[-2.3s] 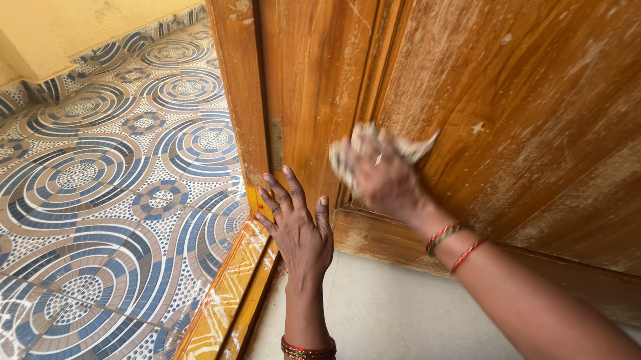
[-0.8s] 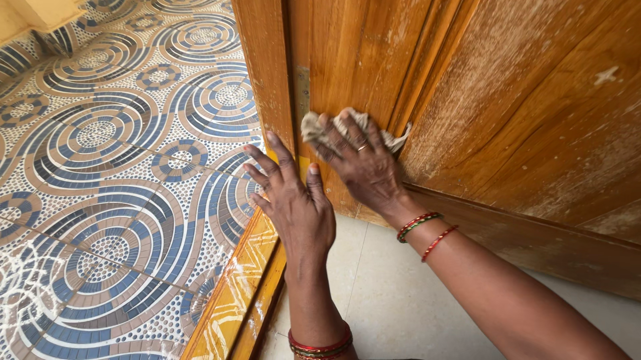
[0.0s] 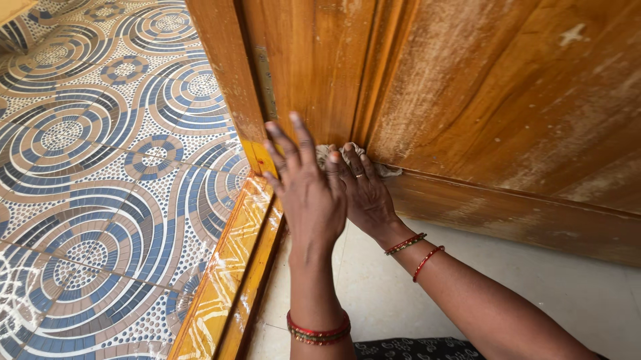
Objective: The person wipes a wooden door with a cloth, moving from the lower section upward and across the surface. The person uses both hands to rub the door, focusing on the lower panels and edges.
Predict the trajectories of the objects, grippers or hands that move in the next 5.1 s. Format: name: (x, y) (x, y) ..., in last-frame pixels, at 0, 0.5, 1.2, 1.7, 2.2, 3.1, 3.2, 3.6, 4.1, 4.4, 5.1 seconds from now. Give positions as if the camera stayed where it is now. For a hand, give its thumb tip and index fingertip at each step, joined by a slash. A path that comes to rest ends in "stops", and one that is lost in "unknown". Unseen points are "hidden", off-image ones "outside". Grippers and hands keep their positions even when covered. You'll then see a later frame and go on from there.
beige cloth: (346, 158) (451, 199) (464, 200) (467, 199) (565, 221) (467, 224) (450, 247) (446, 222) (431, 214) (443, 202) (402, 199)
left hand: (334, 150)/(292, 113) (398, 207)/(381, 164) (429, 232)/(423, 190) (456, 227)/(462, 205) (425, 228)/(425, 209) (463, 221)/(440, 195) (464, 209)/(446, 195) (444, 212)/(446, 218) (426, 228)/(424, 227) (381, 221)/(354, 194) (366, 218)/(328, 177)
right hand: (340, 184)/(333, 155) (454, 222)/(449, 193) (443, 231)/(445, 199) (462, 222)/(470, 199) (536, 222)/(595, 211) (470, 233)/(466, 220) (452, 242)/(445, 233) (462, 221)/(468, 201) (444, 222)/(429, 208) (449, 226)/(431, 210) (400, 224)/(383, 211)

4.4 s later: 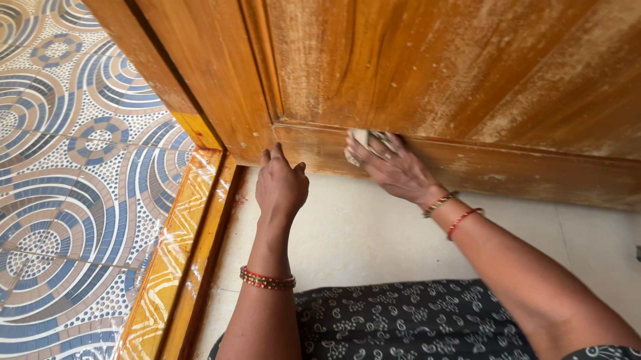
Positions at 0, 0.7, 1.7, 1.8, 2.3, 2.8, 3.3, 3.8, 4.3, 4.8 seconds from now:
beige cloth: (362, 144) (325, 146) (289, 142) (303, 155) (231, 116) (272, 161) (411, 162) (534, 184) (575, 176) (522, 162)
left hand: (303, 169)/(276, 145) (286, 167)/(242, 130) (259, 163)/(212, 131) (259, 160)/(209, 131) (207, 114)/(154, 111) (219, 120)/(171, 106) (311, 153)/(274, 127) (349, 194)/(322, 154) (388, 212)/(358, 167) (389, 190)/(367, 149)
right hand: (370, 166)/(350, 154) (325, 171)/(308, 160) (300, 169)/(279, 154) (319, 179)/(302, 165) (234, 140)/(214, 125) (281, 183)/(265, 170) (412, 182)/(393, 171) (551, 206)/(534, 179) (592, 197)/(591, 163) (532, 159)/(550, 147)

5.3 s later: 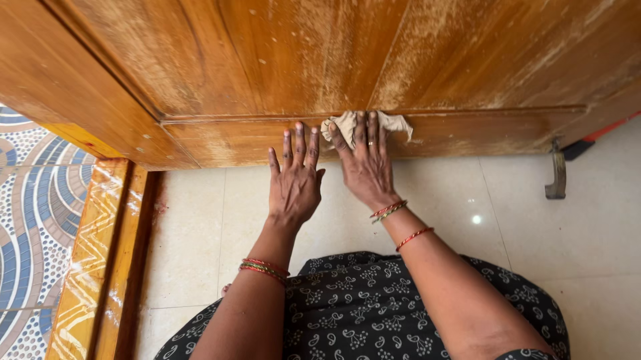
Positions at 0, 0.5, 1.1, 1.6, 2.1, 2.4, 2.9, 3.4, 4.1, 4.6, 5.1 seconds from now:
beige cloth: (361, 126) (425, 124) (413, 130) (444, 131) (447, 128) (492, 124) (465, 132) (375, 129) (462, 134) (463, 123) (506, 115)
left hand: (323, 170)/(314, 127) (322, 168)/(315, 127) (297, 282)/(295, 264) (241, 241)/(236, 240) (281, 273)/(279, 275) (285, 266)/(283, 264) (273, 233)/(266, 232) (313, 176)/(309, 136) (329, 166)/(321, 119) (341, 173)/(339, 125) (376, 171)/(377, 126)
right hand: (349, 149)/(332, 121) (392, 140)/(420, 113) (419, 148)/(428, 113) (452, 144)/(466, 105) (462, 137)/(474, 97) (512, 124)/(522, 81) (484, 118)/(492, 97) (391, 147)/(380, 119) (472, 130)/(492, 127) (465, 124)/(481, 115) (505, 106)/(531, 112)

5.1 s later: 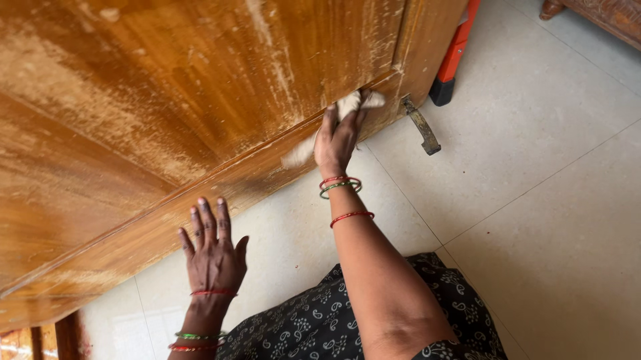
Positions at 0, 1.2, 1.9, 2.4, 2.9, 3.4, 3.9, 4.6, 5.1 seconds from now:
beige cloth: (343, 115) (364, 134) (295, 175) (229, 222) (305, 154) (204, 233) (338, 133) (273, 163) (369, 103)
left hand: (245, 235)/(218, 199) (252, 218)/(223, 181) (246, 230)/(218, 184) (208, 252)/(166, 209) (194, 288)/(138, 247) (197, 274)/(149, 231) (209, 269)/(165, 227) (216, 267)/(179, 223) (215, 265)/(176, 222)
right hand: (337, 108)/(361, 101) (382, 116)/(389, 114) (310, 152)/(309, 148) (233, 214)/(233, 212) (310, 152)/(307, 139) (215, 233)/(197, 218) (343, 124)/(346, 113) (259, 181)/(258, 149) (370, 96)/(398, 83)

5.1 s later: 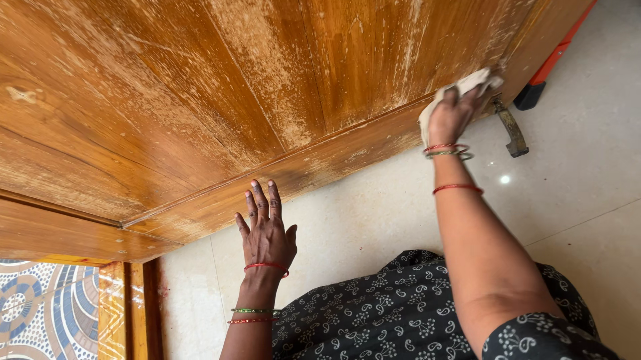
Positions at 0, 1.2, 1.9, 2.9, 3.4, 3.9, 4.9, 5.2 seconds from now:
beige cloth: (456, 97) (373, 138) (282, 209) (304, 123) (450, 68) (299, 121) (277, 107) (380, 27)
left hand: (294, 228)/(270, 181) (290, 227)/(268, 181) (267, 226)/(247, 181) (265, 225)/(226, 184) (272, 222)/(235, 180) (260, 215)/(215, 181) (276, 191)/(240, 146) (189, 185)/(90, 167)
right hand: (459, 89)/(491, 79) (351, 143)/(391, 115) (287, 214)/(283, 196) (299, 135)/(265, 129) (432, 76)/(478, 60) (296, 137)/(251, 139) (275, 134)/(239, 118) (367, 60)/(356, 40)

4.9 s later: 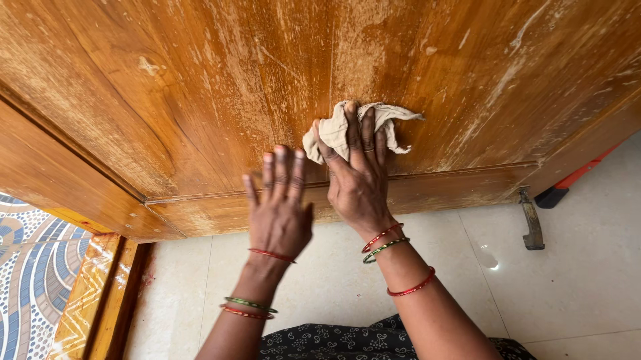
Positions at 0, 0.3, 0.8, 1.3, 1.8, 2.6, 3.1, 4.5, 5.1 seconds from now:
beige cloth: (353, 130) (474, 94) (486, 114) (375, 145) (510, 151) (526, 149) (566, 143) (527, 213) (540, 241)
left hand: (314, 204)/(300, 151) (240, 172)/(168, 127) (282, 177)/(223, 139) (300, 213)/(296, 166) (300, 216)/(293, 166) (313, 215)/(301, 164) (348, 220)/(346, 170) (417, 206)/(436, 174) (437, 213)/(439, 165)
right hand: (340, 153)/(314, 128) (448, 117)/(448, 98) (433, 126)/(479, 107) (366, 165)/(343, 155) (498, 146)/(497, 143) (519, 154)/(520, 146) (562, 138)/(603, 124) (535, 213)/(534, 203) (549, 219)/(540, 207)

